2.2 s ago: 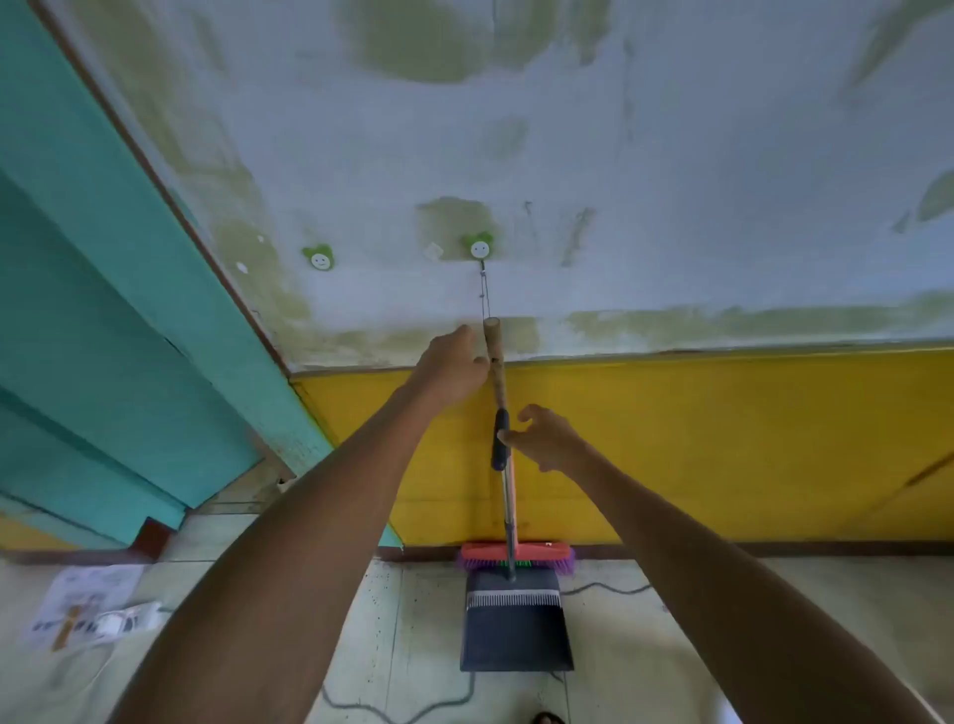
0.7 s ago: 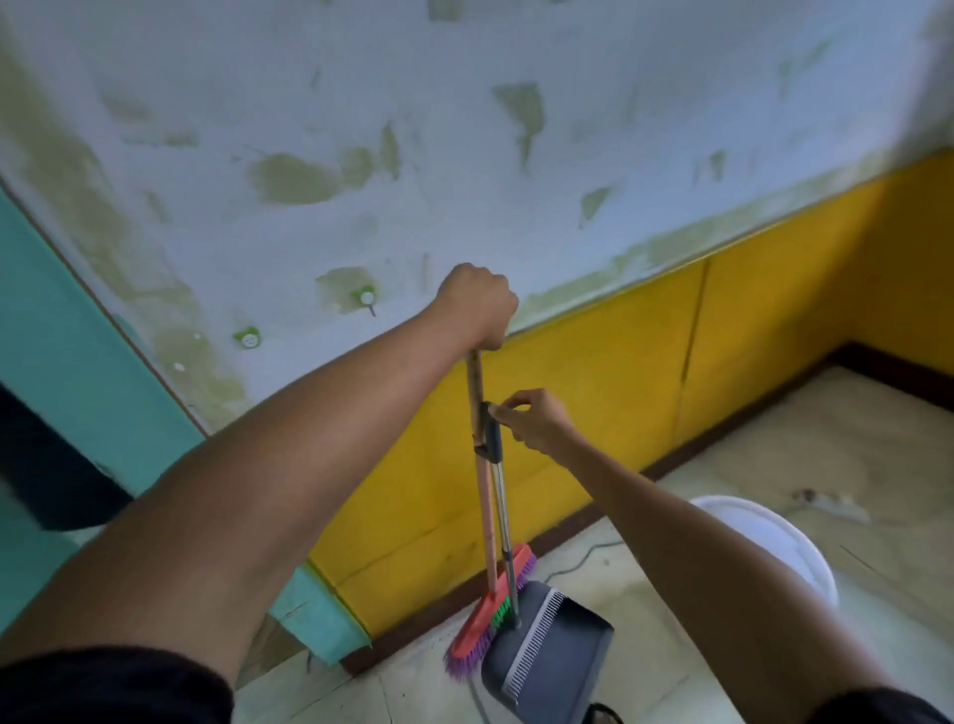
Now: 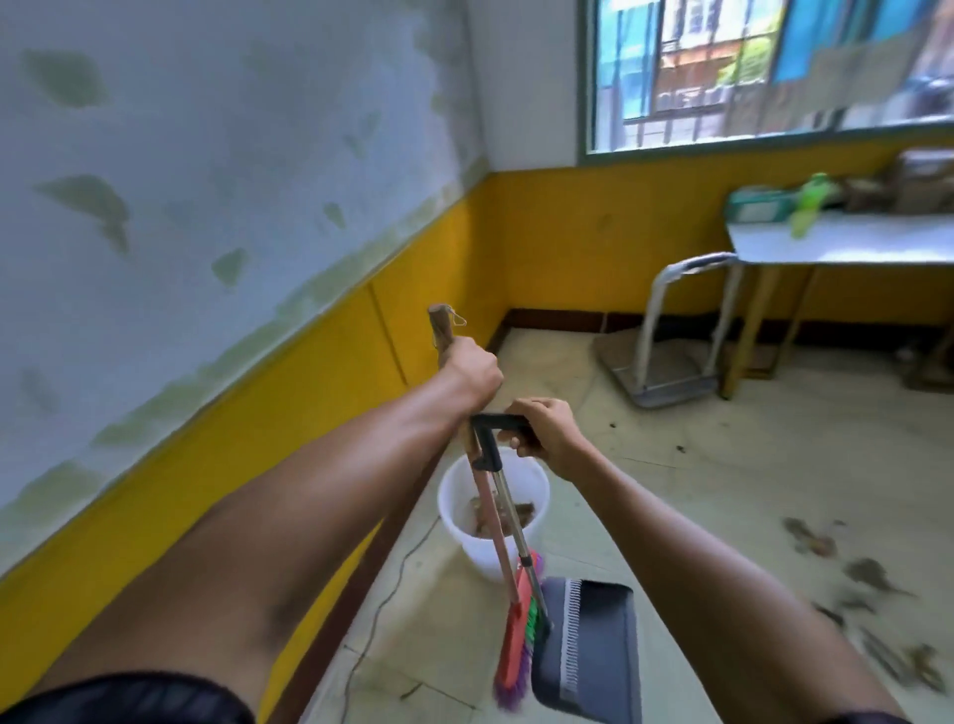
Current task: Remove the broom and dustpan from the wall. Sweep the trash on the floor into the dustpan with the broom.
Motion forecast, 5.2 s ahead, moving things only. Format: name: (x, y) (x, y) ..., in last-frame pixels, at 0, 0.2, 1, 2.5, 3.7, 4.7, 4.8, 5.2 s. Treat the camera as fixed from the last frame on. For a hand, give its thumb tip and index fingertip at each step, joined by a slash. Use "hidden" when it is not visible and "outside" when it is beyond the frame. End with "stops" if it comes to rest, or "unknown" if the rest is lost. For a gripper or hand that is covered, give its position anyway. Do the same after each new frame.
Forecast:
red broom with wooden handle: (495, 530) (596, 535) (852, 634) outside outside outside outside outside
dark gray long-handled dustpan: (581, 642) (663, 630) outside outside outside outside outside outside
left hand: (470, 388)/(467, 390) (608, 412)/(594, 399) outside/(948, 478) outside outside outside outside outside
right hand: (511, 413)/(506, 421) (626, 405)/(626, 423) outside outside outside outside outside outside

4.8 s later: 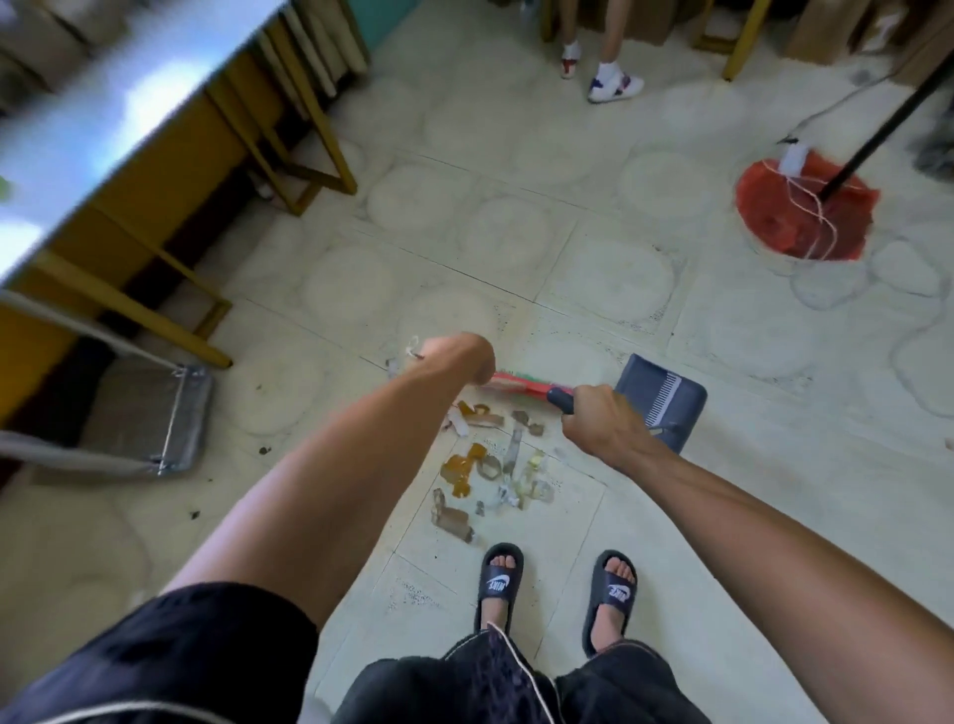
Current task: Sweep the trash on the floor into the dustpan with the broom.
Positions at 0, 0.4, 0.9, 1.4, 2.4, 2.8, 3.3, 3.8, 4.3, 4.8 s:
red broom with wooden handle: (504, 381) (434, 332) (376, 328) (467, 332) (505, 447) (568, 361) (585, 316) (546, 304) (562, 298) (543, 278)
dark gray long-handled dustpan: (659, 402) (604, 321) (501, 253) (546, 234) (602, 254) (630, 236) (646, 233) (650, 236) (645, 231) (655, 239)
left hand: (465, 367)/(458, 370) (408, 367)/(399, 381) (373, 360)/(371, 371) (466, 355)/(464, 369) (546, 479)/(536, 494) (602, 397)/(604, 408) (587, 365)/(598, 369) (542, 376)/(555, 381) (523, 324)/(521, 345) (513, 319)/(515, 338)
right hand: (570, 410)/(579, 419) (535, 365)/(537, 364) (473, 312)/(477, 310) (521, 295)/(523, 290) (591, 307)/(596, 306) (600, 266)/(599, 266) (601, 243)/(597, 246) (595, 249)/(591, 250) (598, 241)/(593, 243) (604, 244)/(605, 243)

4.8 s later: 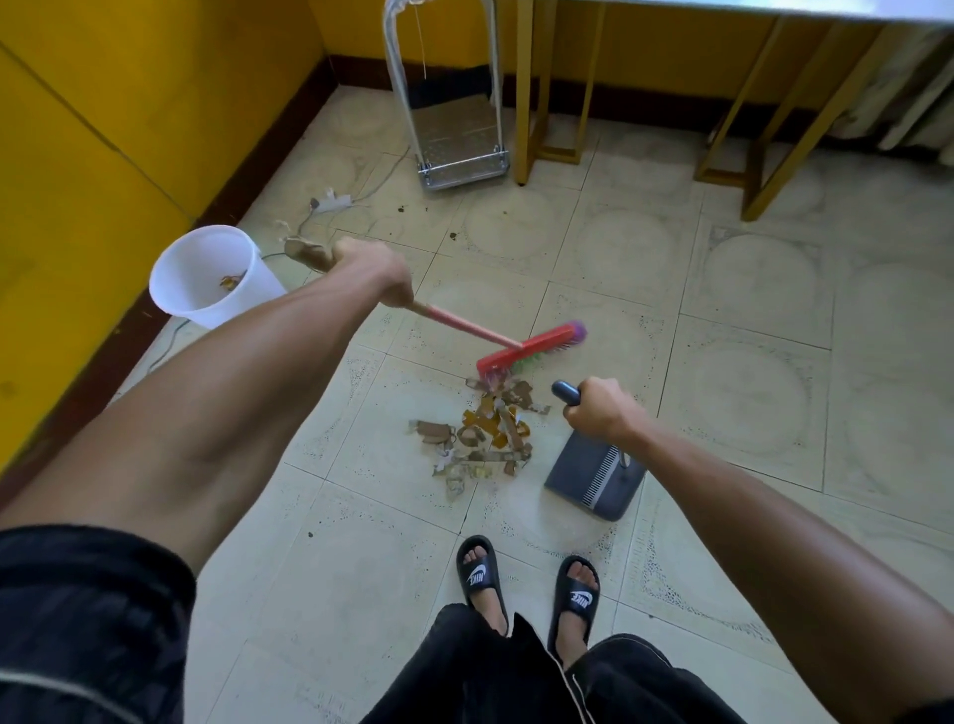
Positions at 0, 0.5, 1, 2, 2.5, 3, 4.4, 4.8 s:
red broom with wooden handle: (467, 327) (474, 312) (490, 362) (429, 381) (366, 394) (383, 442) (398, 506) (414, 500)
dark gray long-handled dustpan: (596, 473) (581, 472) (554, 457) (473, 441) (460, 456) (441, 458) (466, 503) (472, 507)
pile of paper and tape scraps: (484, 430) (484, 430) (484, 430) (427, 432) (409, 442) (416, 451) (443, 504) (451, 511)
left hand: (399, 297)/(374, 297) (423, 287)/(406, 295) (458, 387)/(451, 388) (388, 393)/(370, 405) (325, 425)/(324, 427) (354, 481)/(349, 475) (373, 536)/(357, 554) (380, 518)/(360, 531)
right hand: (573, 412)/(575, 413) (579, 418)/(583, 422) (569, 398)/(583, 400) (492, 380)/(500, 384) (466, 405)/(484, 405) (441, 388)/(452, 389) (446, 437)/(462, 437) (443, 439)/(461, 441)

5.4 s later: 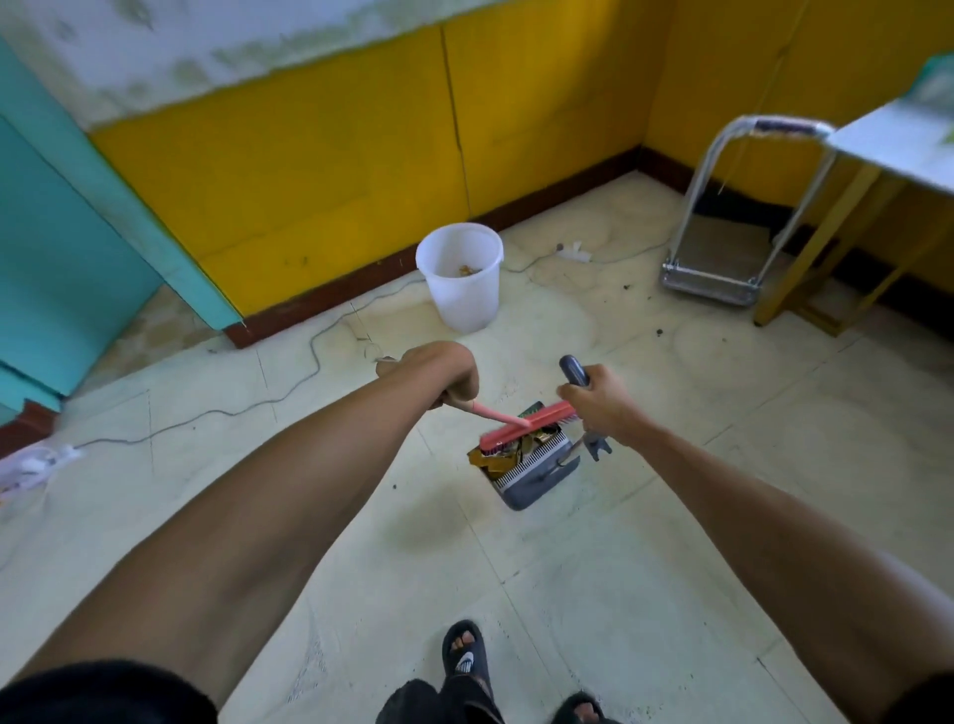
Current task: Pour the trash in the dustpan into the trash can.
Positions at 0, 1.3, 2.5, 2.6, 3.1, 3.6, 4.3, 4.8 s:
red broom with wooden handle: (492, 413) (382, 140) (351, 165) (352, 160) (350, 158) (355, 152) (362, 155) (367, 153)
dark gray long-handled dustpan: (531, 461) (448, 116) (407, 137) (406, 135) (395, 112) (401, 123) (411, 121) (403, 135)
pile of paper and tape scraps: (511, 449) (389, 58) (346, 77) (344, 81) (339, 87) (360, 86) stops
left hand: (447, 394)/(438, 401) (343, 174)/(342, 183) (303, 199)/(311, 207) (307, 193)/(310, 204) (308, 199)/(310, 205) (306, 187)/(313, 191) (315, 185)/(325, 190) (325, 182)/(328, 188)
right hand: (564, 394)/(574, 400) (438, 166)/(451, 171) (404, 176)/(409, 173) (399, 169)/(409, 167) (397, 148)/(409, 143) (406, 124)/(414, 122) (433, 69)/(435, 75) (433, 40)/(435, 51)

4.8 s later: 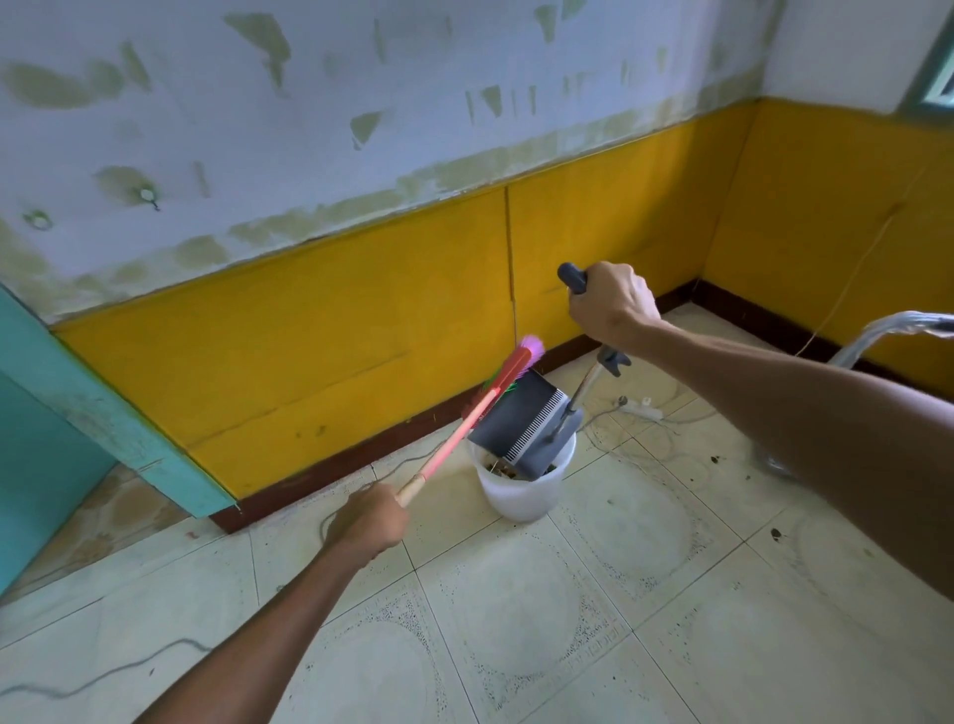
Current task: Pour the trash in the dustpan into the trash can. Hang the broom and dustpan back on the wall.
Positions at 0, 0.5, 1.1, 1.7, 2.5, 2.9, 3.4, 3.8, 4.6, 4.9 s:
red broom with wooden handle: (458, 436) (466, 451) (431, 400) (385, 305) (221, 396) (152, 421) (216, 316) (161, 299) (209, 269) (195, 278)
dark gray long-handled dustpan: (526, 425) (551, 426) (546, 412) (491, 442) (465, 511) (437, 496) (328, 518) (301, 512) (327, 509) (316, 499)
left hand: (390, 501)/(392, 497) (358, 503)/(385, 498) (324, 443)/(336, 459) (297, 288)/(301, 304) (162, 235)/(149, 240) (10, 216)/outside outside outside outside outside/(86, 75)
right hand: (585, 290)/(585, 302) (560, 286)/(568, 298) (574, 247)/(582, 264) (512, 186)/(522, 193) (356, 181)/(364, 172) (228, 138)/(266, 146) (63, 48)/(40, 71) outside (70, 70)/outside outside

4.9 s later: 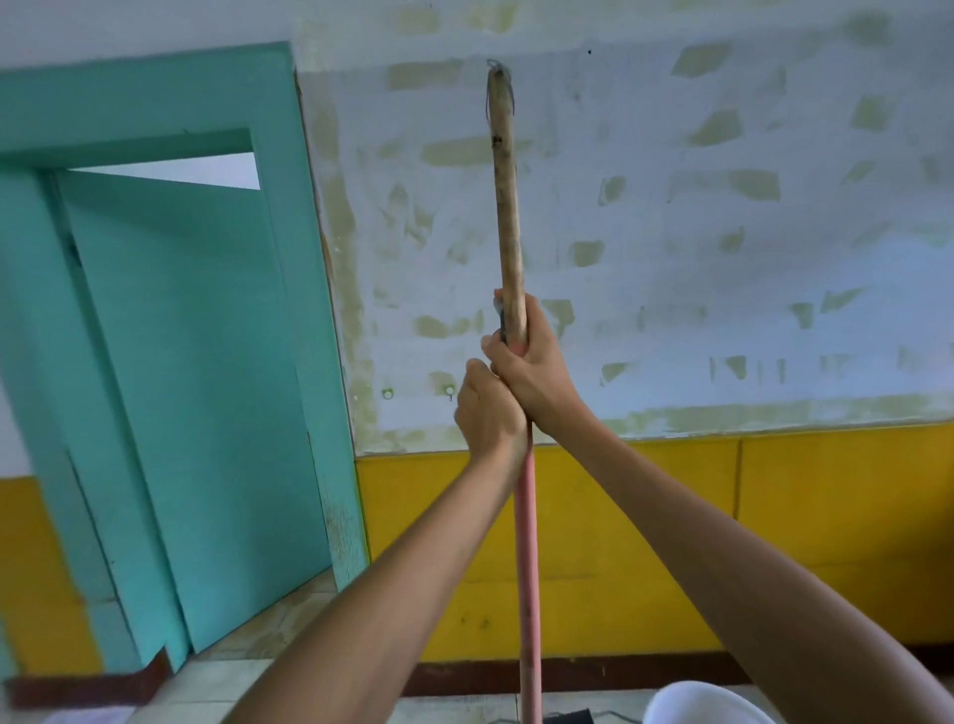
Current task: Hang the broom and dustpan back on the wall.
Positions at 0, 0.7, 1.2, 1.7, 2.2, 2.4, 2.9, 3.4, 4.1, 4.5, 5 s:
red broom with wooden handle: (525, 493) (500, 451) (503, 452) (499, 445) (493, 438) (486, 468) (496, 447) (463, 408) (429, 370) (425, 363) (425, 381)
dark gray long-handled dustpan: (559, 717) outside outside (472, 708) (476, 575) (465, 577) (473, 496) (449, 425) (414, 409) (415, 397) (418, 404)
left hand: (472, 365)/(515, 374) (506, 376)/(508, 366) (526, 364)/(503, 373) (514, 365)/(514, 392) (529, 414)/(497, 418) (517, 432)/(489, 432) (460, 369)/(469, 367) (421, 284)/(435, 290) (428, 289)/(432, 300) (420, 294)/(424, 304) (414, 310)/(419, 317)
right hand: (490, 337)/(493, 301) (460, 288)/(476, 235) (463, 261)/(473, 211) (478, 250)/(487, 203) (460, 318)/(450, 261) (450, 340)/(433, 293) (467, 351)/(457, 349) (436, 364)/(424, 360) (407, 397)/(396, 398) (408, 387)/(393, 390) (416, 324)/(417, 338)

